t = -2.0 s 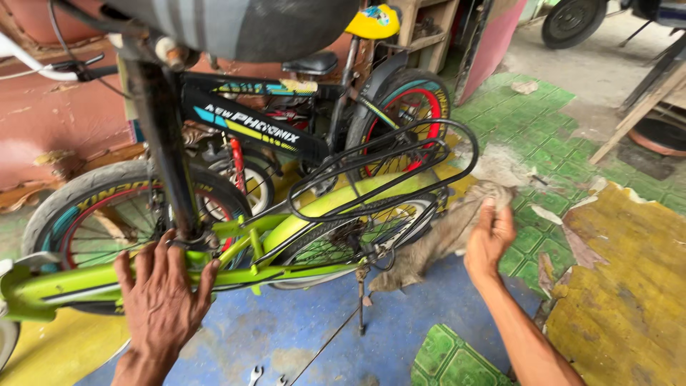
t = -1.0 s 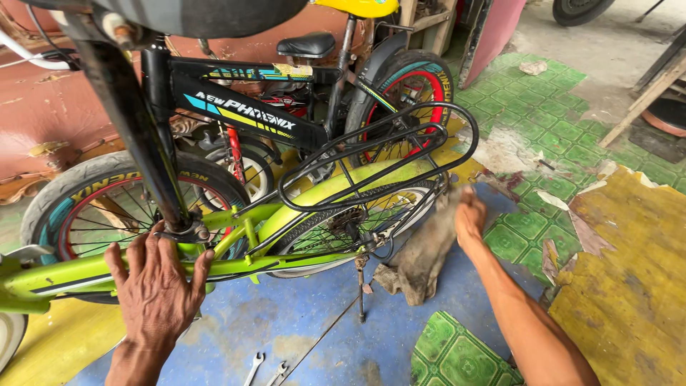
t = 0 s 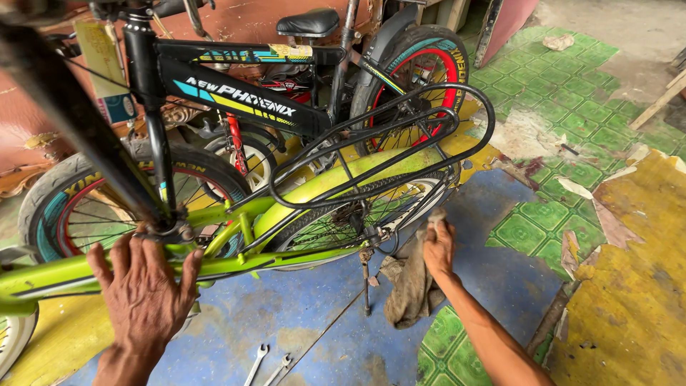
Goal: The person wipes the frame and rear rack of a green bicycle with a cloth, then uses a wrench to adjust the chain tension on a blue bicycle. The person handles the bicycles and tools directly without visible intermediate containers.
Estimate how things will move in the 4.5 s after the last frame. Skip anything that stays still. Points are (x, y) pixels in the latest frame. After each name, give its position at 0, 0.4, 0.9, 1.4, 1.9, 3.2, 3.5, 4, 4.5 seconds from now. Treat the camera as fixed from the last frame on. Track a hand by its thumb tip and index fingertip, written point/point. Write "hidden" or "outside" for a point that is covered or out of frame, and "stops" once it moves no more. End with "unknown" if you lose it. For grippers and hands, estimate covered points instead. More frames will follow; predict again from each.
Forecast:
dirty brown cloth: (411, 279) (397, 291) (401, 297) (389, 288) (365, 278) (339, 282) (328, 315) (319, 307) (309, 326)
lime green bicycle: (241, 236) (235, 231) (240, 226) (244, 227) (241, 229) (236, 231) (231, 234) (226, 239) (219, 244)
left hand: (199, 253)/(155, 242) (189, 259)/(148, 247) (195, 256)/(156, 239) (199, 249)/(157, 230) (206, 248)/(167, 225) (236, 268)/(163, 226) (231, 271)/(163, 221) (217, 268)/(159, 217) (213, 271)/(156, 219)
right hand: (430, 226)/(429, 216) (401, 241)/(402, 221) (383, 252)/(375, 233) (402, 268)/(403, 251) (368, 264)/(364, 245) (338, 263)/(336, 250) (274, 263)/(261, 247) (293, 254)/(283, 239) (297, 288)/(261, 265)

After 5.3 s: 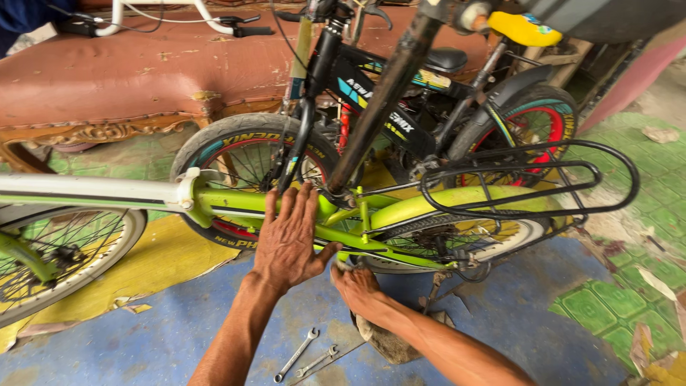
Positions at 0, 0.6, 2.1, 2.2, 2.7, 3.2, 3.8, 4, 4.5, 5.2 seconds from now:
dirty brown cloth: (388, 338) (436, 296) (498, 295) (517, 306) (515, 295) (514, 293) (499, 302) (504, 302) (501, 296) (489, 306)
lime green bicycle: (352, 220) (369, 219) (352, 219) (353, 219) (354, 211) (357, 213) (362, 216) (360, 218) (356, 213) (354, 216)
left hand: (339, 244)/(309, 186) (354, 244)/(341, 210) (401, 229)/(395, 204) (401, 228)/(396, 200) (401, 228)/(396, 204) (403, 229)/(399, 199) (420, 225)/(406, 189) (421, 229)/(409, 193) (407, 232)/(399, 199) (413, 231)/(398, 203)
right hand: (344, 284)/(333, 262) (441, 251)/(451, 219) (544, 259)/(546, 249) (582, 259)/(583, 254) (576, 239)/(577, 234) (543, 239)/(539, 237) (528, 265)/(525, 267) (538, 261)/(532, 268) (529, 246)/(523, 248) (501, 254)/(499, 265)

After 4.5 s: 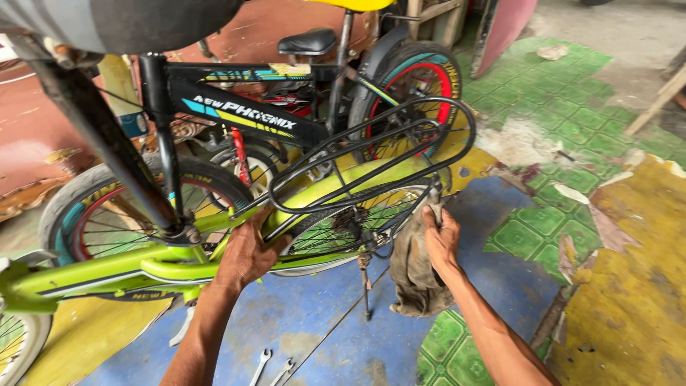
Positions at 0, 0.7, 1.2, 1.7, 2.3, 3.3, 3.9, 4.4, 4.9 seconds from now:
dirty brown cloth: (415, 263) (409, 275) (398, 288) (485, 304) (435, 320) (375, 321) (378, 322) (380, 325) (376, 330)
right hand: (426, 208)/(424, 210) (408, 221)/(410, 232) (393, 250)/(393, 251) (525, 265)/(526, 253) (414, 260)/(424, 246) (380, 281)/(380, 269) (365, 266)/(373, 263) (369, 272)/(372, 272) (368, 293)/(373, 294)

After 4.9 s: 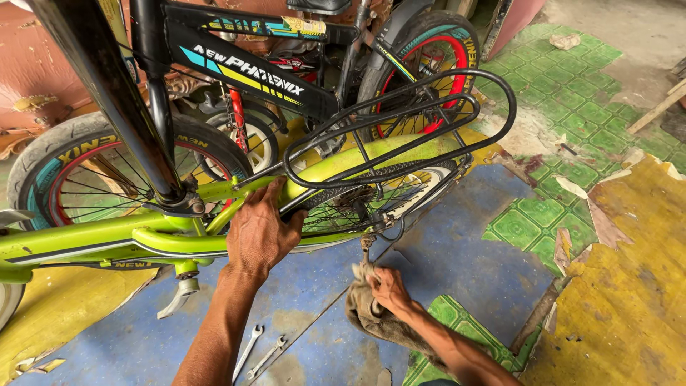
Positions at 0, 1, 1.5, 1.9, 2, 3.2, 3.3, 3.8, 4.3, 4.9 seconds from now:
dirty brown cloth: (374, 313) (367, 305) (369, 317) (359, 318) (357, 317) (372, 317) (372, 317) (368, 315) (364, 313) (357, 313)
right hand: (368, 275)/(373, 277) (376, 262)/(375, 252) (373, 265)/(362, 245) (376, 264)/(372, 249) (369, 260)/(365, 246) (363, 261)/(364, 258) (361, 268)/(360, 267) (366, 265)/(365, 263) (370, 267)/(366, 251) (362, 268)/(362, 246)

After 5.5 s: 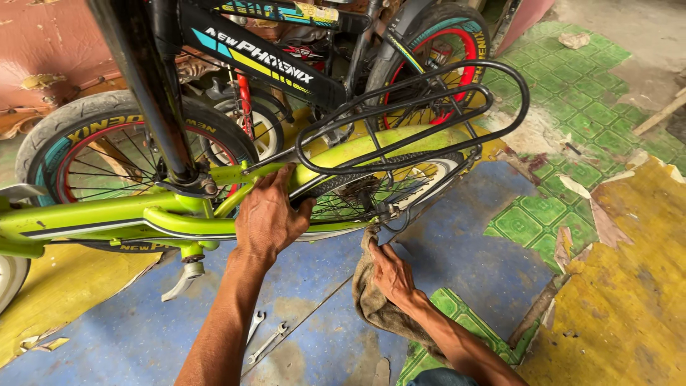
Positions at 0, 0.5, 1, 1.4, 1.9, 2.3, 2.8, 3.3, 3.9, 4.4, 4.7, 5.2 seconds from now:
dirty brown cloth: (373, 299) (380, 305) (389, 315) (412, 324) (437, 307) stops
left hand: (311, 203)/(290, 163) (312, 204)/(289, 163) (313, 204)/(290, 163) (313, 204)/(290, 164) (311, 202)/(289, 165) (312, 203)/(289, 163) (309, 200)/(288, 162) (296, 226)/(275, 175) (166, 293)/(131, 285) (207, 272)/(175, 294) (203, 264)/(182, 288) (210, 259)/(195, 278)
right hand: (379, 261)/(371, 240) (384, 272)/(381, 256) (374, 294)/(379, 273) (408, 313)/(402, 304) (436, 268)/(441, 246) (399, 239)/(398, 228) (419, 220)/(418, 208) (460, 171)/(453, 162) (433, 70)/(454, 53) (444, 73)/(466, 63) stops

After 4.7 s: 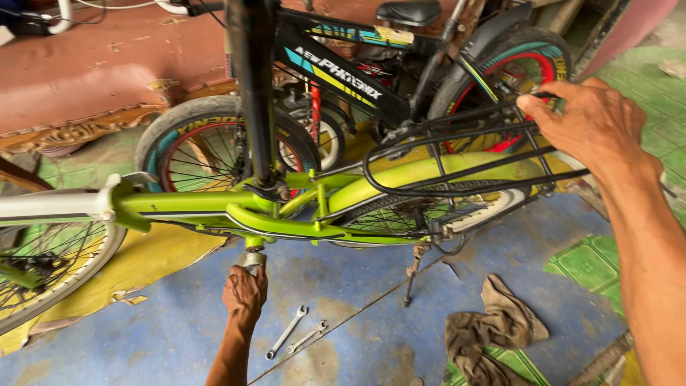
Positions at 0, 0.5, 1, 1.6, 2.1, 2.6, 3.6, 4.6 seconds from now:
left hand: (264, 256)/(243, 275) (271, 253)/(255, 268) (271, 248)/(298, 261) (293, 254)/(291, 257) (222, 274)/(227, 263) (253, 273)/(245, 267) (230, 269)/(229, 271) (226, 249)/(252, 242)

